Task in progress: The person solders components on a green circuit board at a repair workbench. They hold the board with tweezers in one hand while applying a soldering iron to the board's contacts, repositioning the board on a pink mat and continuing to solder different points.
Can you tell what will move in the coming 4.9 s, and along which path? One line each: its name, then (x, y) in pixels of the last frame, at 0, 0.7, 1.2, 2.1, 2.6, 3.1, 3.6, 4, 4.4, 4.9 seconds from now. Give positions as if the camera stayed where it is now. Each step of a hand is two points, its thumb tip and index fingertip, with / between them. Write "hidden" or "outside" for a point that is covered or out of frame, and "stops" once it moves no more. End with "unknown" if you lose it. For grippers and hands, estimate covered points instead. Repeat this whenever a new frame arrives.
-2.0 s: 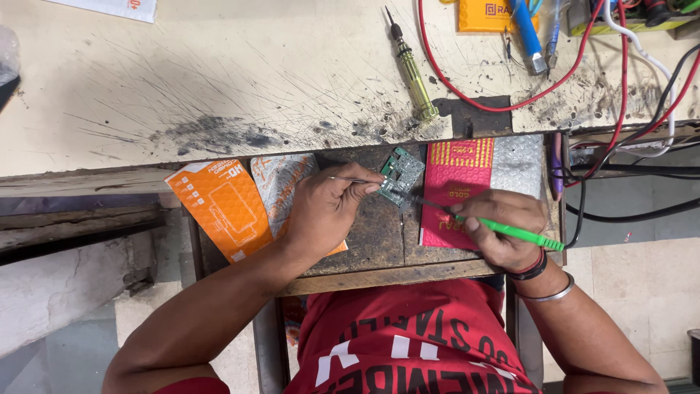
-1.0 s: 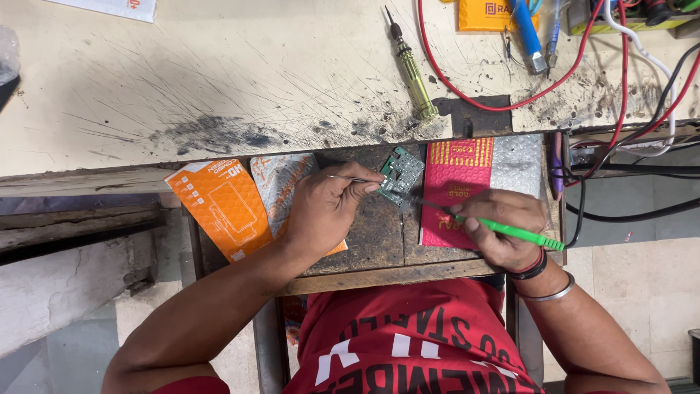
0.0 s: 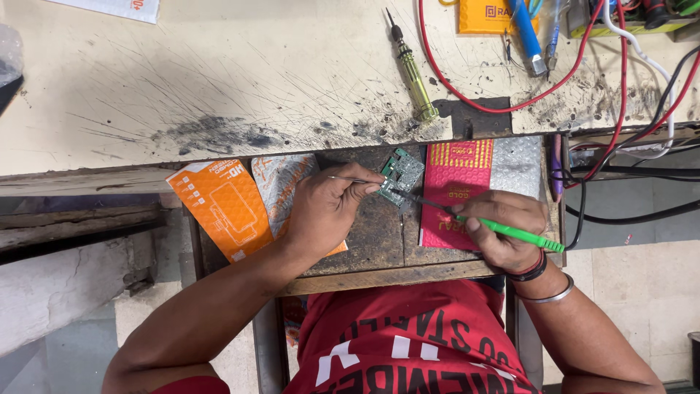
green-handled soldering iron: (492, 225) (492, 223) (493, 216) (481, 209) (479, 200) (479, 201) (476, 207) (481, 204) (483, 208) (491, 222)
thin metal tweezers: (357, 181) (356, 179) (353, 176) (355, 166) (359, 165) (356, 165) (348, 163) (348, 165) (351, 168) (356, 178)
left hand: (375, 184)/(378, 179) (374, 182)/(376, 178) (374, 181)/(375, 176) (372, 172)/(376, 169) (374, 169)/(377, 167) (370, 169)/(372, 166) (367, 170)/(371, 166) (367, 174)/(371, 169) (366, 172)/(369, 168) (373, 182)/(375, 179)
right hand: (472, 213)/(467, 210) (471, 213)/(463, 210) (473, 208)/(464, 206) (471, 201)/(464, 197) (473, 197)/(464, 192) (469, 200)/(459, 197) (466, 202)/(456, 197) (466, 201)/(457, 198) (467, 203)/(459, 199) (478, 213)/(470, 209)

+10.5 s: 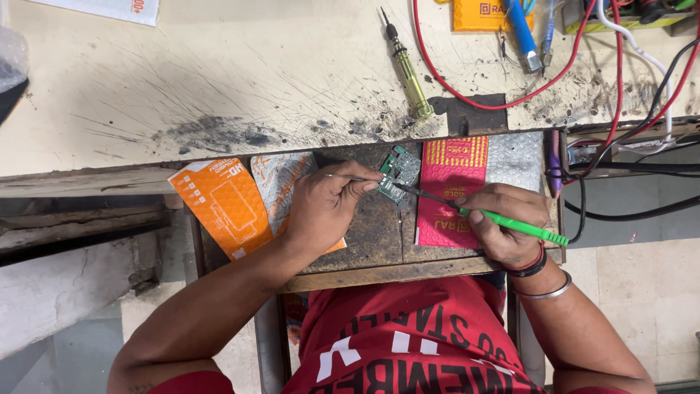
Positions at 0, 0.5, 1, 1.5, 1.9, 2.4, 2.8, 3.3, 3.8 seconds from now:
green-handled soldering iron: (493, 218) (492, 217) (487, 219) (490, 220) (490, 221) (487, 223) (483, 219) (476, 209) (471, 203)
thin metal tweezers: (354, 178) (354, 178) (354, 178) (354, 179) (354, 178) (353, 177) (353, 174) (350, 166) (345, 164)
left hand: (374, 181)/(375, 176) (373, 181)/(376, 177) (374, 180)/(376, 176) (374, 181)/(376, 177) (374, 181)/(376, 177) (373, 180)/(375, 176) (371, 178)/(374, 174) (368, 173)/(372, 167) (359, 169)/(367, 164)
right hand: (474, 208)/(466, 204) (474, 209)/(465, 203) (472, 209)/(464, 203) (471, 211)/(463, 206) (473, 211)/(464, 207) (472, 211)/(461, 207) (468, 209)/(459, 205) (460, 204)/(453, 199) (460, 202)/(452, 198)

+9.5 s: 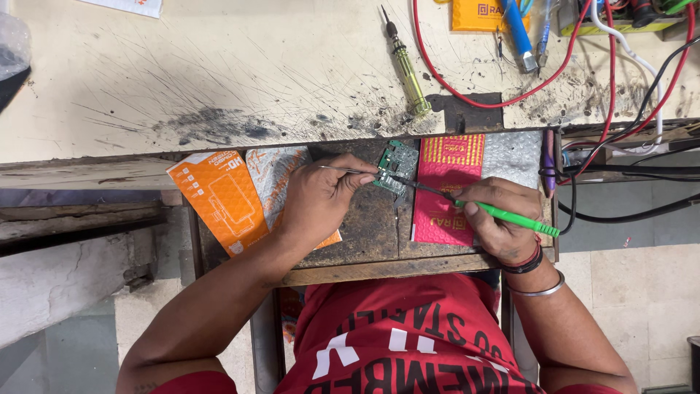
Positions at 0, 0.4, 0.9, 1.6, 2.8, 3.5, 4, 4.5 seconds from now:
green-handled soldering iron: (485, 208) (485, 209) (486, 208) (485, 207) (469, 183) stops
thin metal tweezers: (349, 171) (348, 170) (349, 170) (349, 170) (348, 149) (348, 149) stops
left hand: (369, 175)/(372, 173) (370, 175)/(373, 173) (370, 176)/(373, 174) (370, 175)/(373, 173) (367, 156)/(367, 156) (367, 156)/(366, 155) (364, 160)/(367, 159) (366, 163)/(368, 160)
right hand: (470, 203)/(461, 197) (469, 202)/(462, 197) (470, 201)/(462, 198) (469, 201)/(462, 197) (459, 183)/(453, 177) (461, 183)/(452, 177) stops

